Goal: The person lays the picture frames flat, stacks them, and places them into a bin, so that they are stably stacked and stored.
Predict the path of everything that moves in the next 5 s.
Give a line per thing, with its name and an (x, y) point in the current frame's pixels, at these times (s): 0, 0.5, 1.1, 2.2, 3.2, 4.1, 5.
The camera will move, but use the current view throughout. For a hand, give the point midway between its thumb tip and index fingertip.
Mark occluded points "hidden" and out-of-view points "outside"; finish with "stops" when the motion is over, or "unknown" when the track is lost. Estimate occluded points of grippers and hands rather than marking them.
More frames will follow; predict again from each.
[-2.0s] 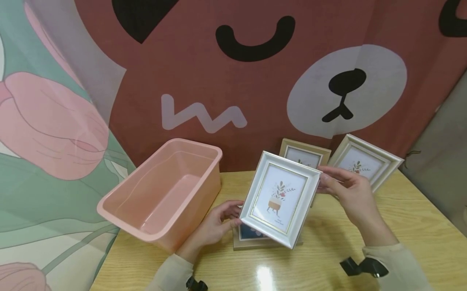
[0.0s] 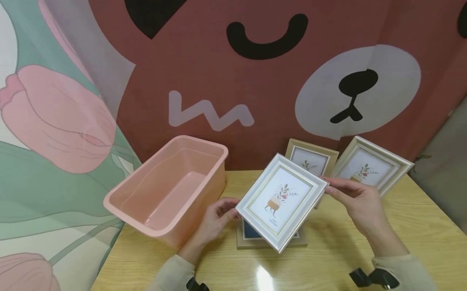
white picture frame with gold trim: (282, 202) (278, 202) (277, 203) (276, 204) (275, 206) (271, 208) (270, 212)
left hand: (241, 208) (237, 205) (233, 201) (233, 198) (235, 196) stops
right hand: (327, 185) (325, 193) (324, 200) (324, 212) (322, 221) (313, 230) (311, 237)

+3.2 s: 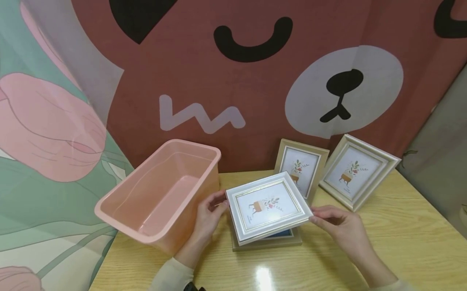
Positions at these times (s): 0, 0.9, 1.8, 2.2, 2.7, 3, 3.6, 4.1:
white picture frame with gold trim: (268, 206) (264, 209) (263, 213) (263, 215) (263, 217) stops
right hand: (314, 219) (306, 229) (304, 235) (303, 238) (302, 240) (303, 242) (305, 232) (310, 214)

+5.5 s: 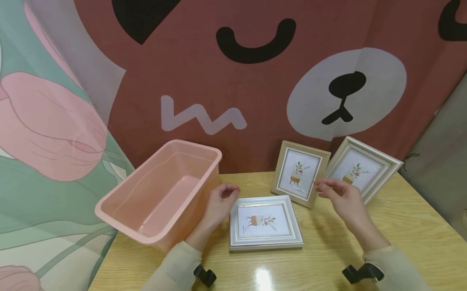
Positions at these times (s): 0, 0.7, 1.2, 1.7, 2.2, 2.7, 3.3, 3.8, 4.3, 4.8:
light wood picture frame: (300, 173) (300, 173) (300, 173) (300, 173) (300, 173) (302, 172) (308, 162) (307, 161) (303, 161) (297, 164)
left hand: (241, 191) (247, 187) (251, 183) (257, 182) (260, 181) (259, 181) (258, 179) (260, 179) stops
right hand: (321, 183) (326, 176) (330, 170) (329, 166) (322, 165) (325, 164) (331, 154) (333, 149) (329, 147) (323, 147)

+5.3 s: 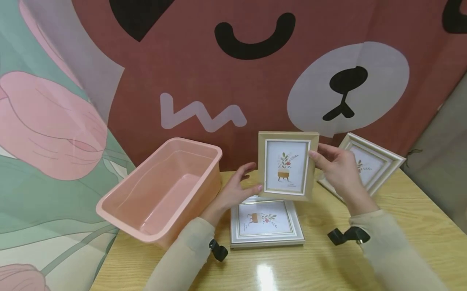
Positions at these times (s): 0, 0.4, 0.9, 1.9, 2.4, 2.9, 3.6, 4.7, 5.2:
light wood picture frame: (287, 166) (278, 169) (269, 172) (263, 175) (267, 175) (267, 176) (269, 178) (266, 182) (266, 183)
left hand: (261, 175) (258, 175) (255, 180) (257, 188) (252, 202) (247, 210) (241, 201) (229, 198) (226, 192)
right hand: (312, 147) (304, 150) (295, 152) (288, 154) (291, 154) (292, 154) (298, 149) (305, 165) (310, 176)

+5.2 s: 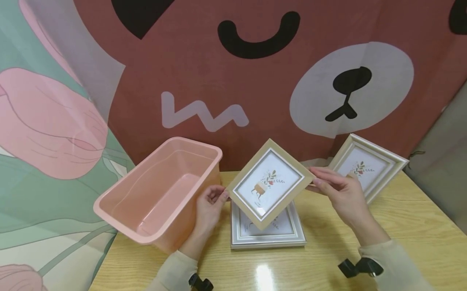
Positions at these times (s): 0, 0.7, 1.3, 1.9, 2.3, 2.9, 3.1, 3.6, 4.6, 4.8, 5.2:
light wood picture frame: (269, 184) (269, 189) (267, 192) (266, 200) (267, 205) (266, 213) stops
left hand: (228, 192) (227, 186) (228, 184) (230, 187) (231, 191) (233, 197) (233, 198) (233, 198) (236, 187) (238, 186) (244, 185)
right hand: (314, 177) (316, 194) (314, 206) (310, 220) (308, 226) (306, 235) (307, 237) (308, 235) (357, 192) (363, 190) (373, 184)

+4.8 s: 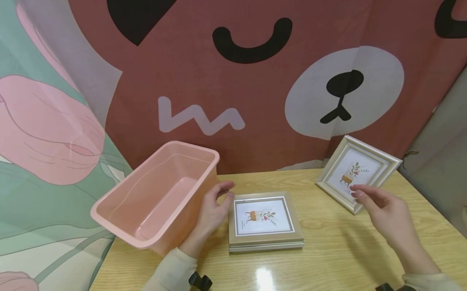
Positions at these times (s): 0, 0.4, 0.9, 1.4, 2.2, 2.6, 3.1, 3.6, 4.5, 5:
cream and gold picture frame: (355, 173) (355, 173) (355, 173) (355, 173) (355, 173) (356, 174) (356, 173) (353, 168) (342, 162) (328, 161)
left hand: (235, 189) (241, 187) (250, 186) (256, 186) (262, 184) stops
right hand: (358, 190) (368, 185) (381, 182) (391, 180) (395, 171) (392, 172) (390, 171) (392, 162) (381, 153) (367, 147)

